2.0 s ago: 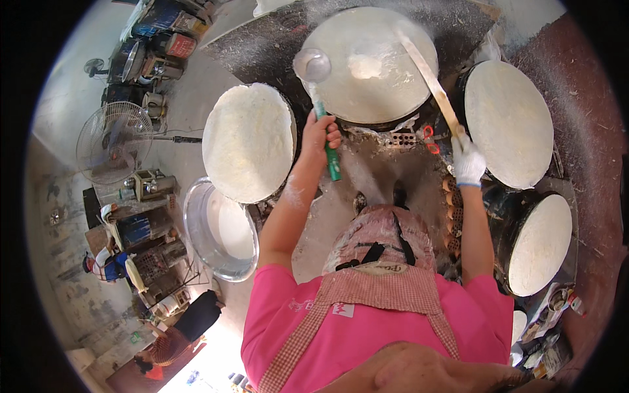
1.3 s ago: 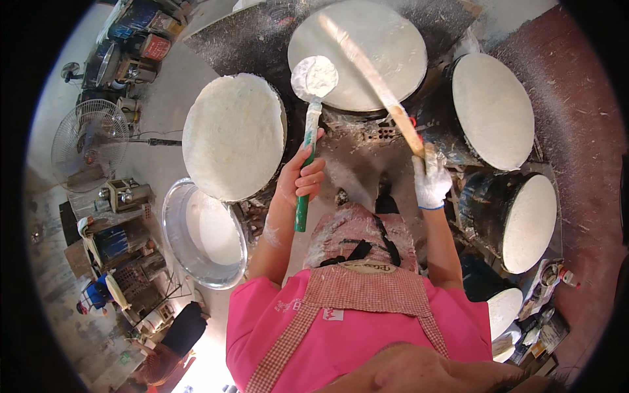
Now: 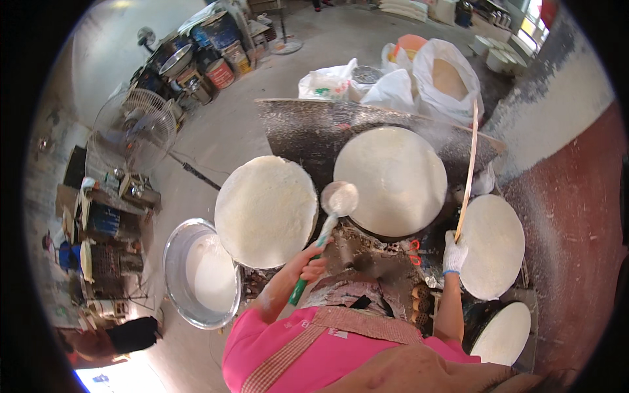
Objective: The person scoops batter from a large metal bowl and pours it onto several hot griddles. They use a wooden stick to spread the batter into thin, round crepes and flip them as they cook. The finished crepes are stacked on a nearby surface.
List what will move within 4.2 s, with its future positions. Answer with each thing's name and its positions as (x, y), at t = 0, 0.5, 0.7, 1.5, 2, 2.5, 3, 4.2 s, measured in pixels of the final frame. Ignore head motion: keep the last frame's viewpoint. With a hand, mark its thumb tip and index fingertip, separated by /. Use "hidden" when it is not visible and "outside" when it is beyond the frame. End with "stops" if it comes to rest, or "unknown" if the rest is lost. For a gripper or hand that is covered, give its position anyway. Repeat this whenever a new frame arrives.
metal ladle with green handle: (322, 236) (259, 280) (249, 308) (222, 295) (222, 295) (233, 315) (222, 321) (223, 327)
long flat wooden stick: (470, 175) (212, 314) (219, 332) (220, 308) (218, 306) (230, 330) (215, 333) (214, 337)
left hand: (320, 247)/(331, 240) (270, 302)/(271, 295) (257, 320)/(258, 312) (224, 310)/(229, 296) (222, 305)/(226, 290) (238, 322)/(235, 311) (227, 330)/(225, 317) (224, 335)/(225, 322)
right hand: (450, 235)/(451, 237) (253, 318)/(245, 295) (250, 315)/(240, 293) (369, 133)/(379, 127) (371, 129)/(373, 117) (374, 126)/(380, 121) (345, 163)/(350, 154) (317, 204)/(320, 206)

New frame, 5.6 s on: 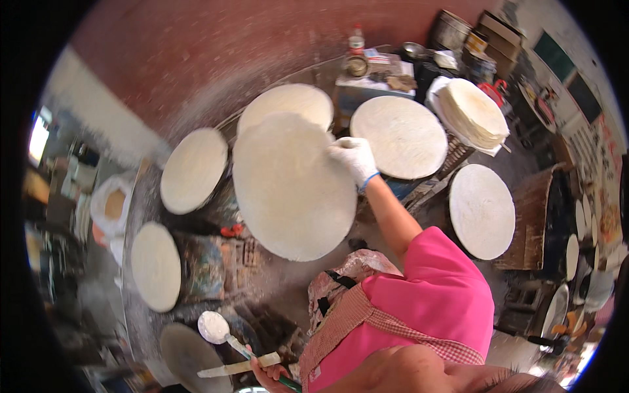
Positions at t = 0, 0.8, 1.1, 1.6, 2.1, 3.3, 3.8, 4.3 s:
metal ladle with green handle: (244, 350) (289, 208) (275, 230) (260, 243) (254, 239) outside outside outside
long flat wooden stick: (239, 367) (274, 215) (261, 241) (245, 254) (245, 251) outside outside outside
thin round cooked crepe: (293, 187) (484, 93) (472, 109) (474, 109) (474, 109) hidden hidden hidden
brown oiling rag: (400, 83) (400, 83) (400, 83) (400, 83) (397, 87) (217, 276) (177, 315) (159, 337)
left hand: (252, 360)/(248, 350) (287, 220)/(293, 211) (274, 243)/(278, 232) (261, 255)/(264, 244) (260, 250)/(257, 242) outside outside outside
right hand: (330, 151)/(329, 151) (478, 108)/(478, 104) (472, 126)/(473, 127) (445, 106)/(449, 103) (387, 98)/(391, 99) (215, 265)/(212, 259) (183, 316)/(182, 309) (159, 339)/(159, 330)

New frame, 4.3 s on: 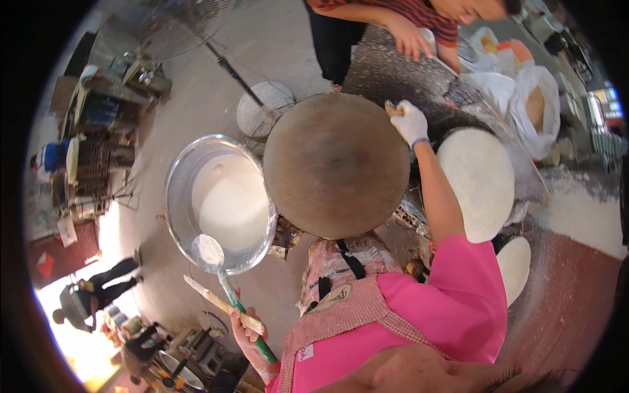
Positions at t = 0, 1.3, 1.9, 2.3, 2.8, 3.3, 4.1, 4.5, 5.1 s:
metal ladle with green handle: (231, 293) (230, 317) (232, 327) (234, 331) (238, 327) (249, 351) (270, 309) (399, 326) (432, 340)
long flat wooden stick: (223, 305) (222, 327) (226, 340) (230, 345) (228, 338) (242, 362) (249, 315) (388, 332) (427, 346)
brown oiling rag: (392, 109) (426, 200) (411, 214) (416, 170) (417, 176) (249, 142) (441, 284) (438, 371) outside
left hand: (234, 312)/(236, 290) (235, 330)/(232, 311) (237, 343)/(234, 321) (242, 349)/(239, 325) (246, 344)/(240, 320) (259, 363)/(251, 344) (266, 322)/(268, 305) (393, 336)/(399, 320) (423, 351)/(428, 338)
right hand: (388, 105)/(401, 116) (431, 207)/(434, 204) (406, 215)/(411, 215) (415, 180)/(419, 174) (414, 163)/(418, 176) (249, 138)/(258, 125) (440, 284)/(444, 280) (434, 376)/(437, 377) (437, 386)/(436, 385)

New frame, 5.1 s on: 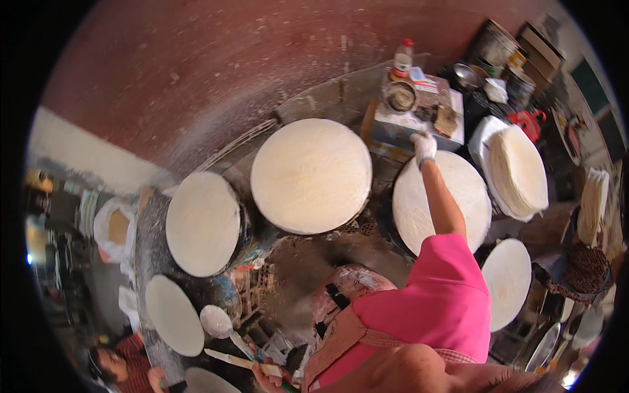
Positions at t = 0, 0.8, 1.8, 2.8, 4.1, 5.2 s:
metal ladle with green handle: (244, 349) outside outside outside outside outside
long flat wooden stick: (242, 363) outside outside outside (203, 351) (204, 360)
left hand: (250, 361)/(246, 350) outside outside outside outside outside
right hand: (413, 135)/(413, 134) outside outside outside (226, 339)/(222, 333) (224, 356)/(222, 351)

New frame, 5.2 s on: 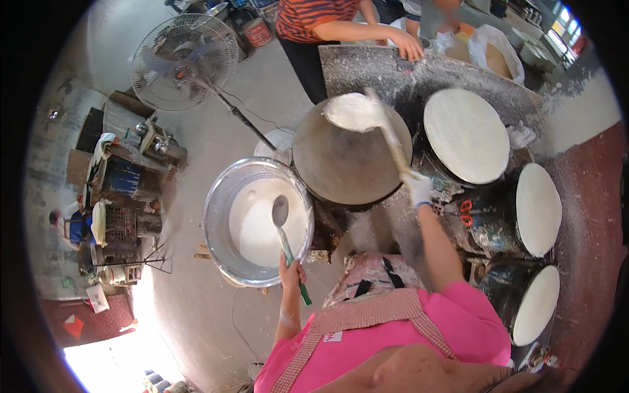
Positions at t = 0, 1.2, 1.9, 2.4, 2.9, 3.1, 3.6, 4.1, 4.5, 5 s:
metal ladle with green handle: (287, 248) (314, 248) (317, 250) (315, 266) (312, 285) (314, 291) (309, 304) (284, 293) (276, 298) (290, 292)
long flat wooden stick: (389, 136) (357, 144) (349, 151) (358, 143) (342, 132) (338, 162) (342, 172) (367, 206) (365, 192) (367, 195)
left hand: (297, 263)/(284, 249) (325, 261)/(317, 253) (331, 261)/(319, 251) (330, 276)/(321, 273) (328, 296)/(318, 292) (330, 301)/(320, 296) (324, 315)/(313, 309) (293, 310)/(285, 293) (286, 318)/(280, 298) (297, 313)/(294, 293)
right hand: (402, 175)/(403, 170) (397, 160)/(393, 159) (402, 156)/(396, 155) (404, 141)/(397, 139) (388, 130)/(384, 131) (388, 143)/(385, 145) (390, 146)/(385, 148) (391, 236)/(393, 228) (383, 230)/(387, 225) (400, 230)/(402, 224)

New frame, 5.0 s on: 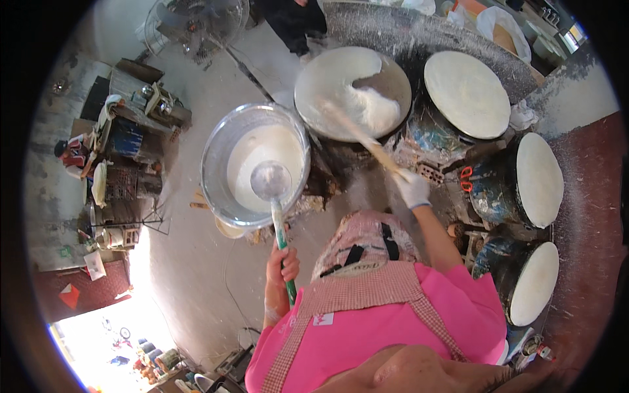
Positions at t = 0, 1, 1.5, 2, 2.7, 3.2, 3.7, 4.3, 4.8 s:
metal ladle with green handle: (279, 226) (315, 210) (297, 215) (294, 207) (336, 131) (321, 165) (351, 96) (348, 68) (298, 128)
long flat wooden stick: (364, 138) (383, 62) (390, 97) (373, 92) (366, 116) (386, 122) (424, 95) (417, 81) (374, 104)
left hand: (284, 249)/(284, 228) (325, 231)/(319, 213) (303, 232)/(301, 216) (297, 220)/(299, 208) (338, 136)/(340, 137) (320, 170)/(328, 161) (352, 96)/(353, 106) (349, 70)/(355, 74) (295, 135)/(302, 124)
right hand: (396, 175)/(398, 170) (406, 92)/(408, 91) (407, 129)/(405, 128) (411, 121)/(414, 119) (402, 162)/(406, 159) (420, 168)/(428, 159) (453, 141)/(454, 136) (441, 126)/(442, 122) (419, 150)/(418, 144)

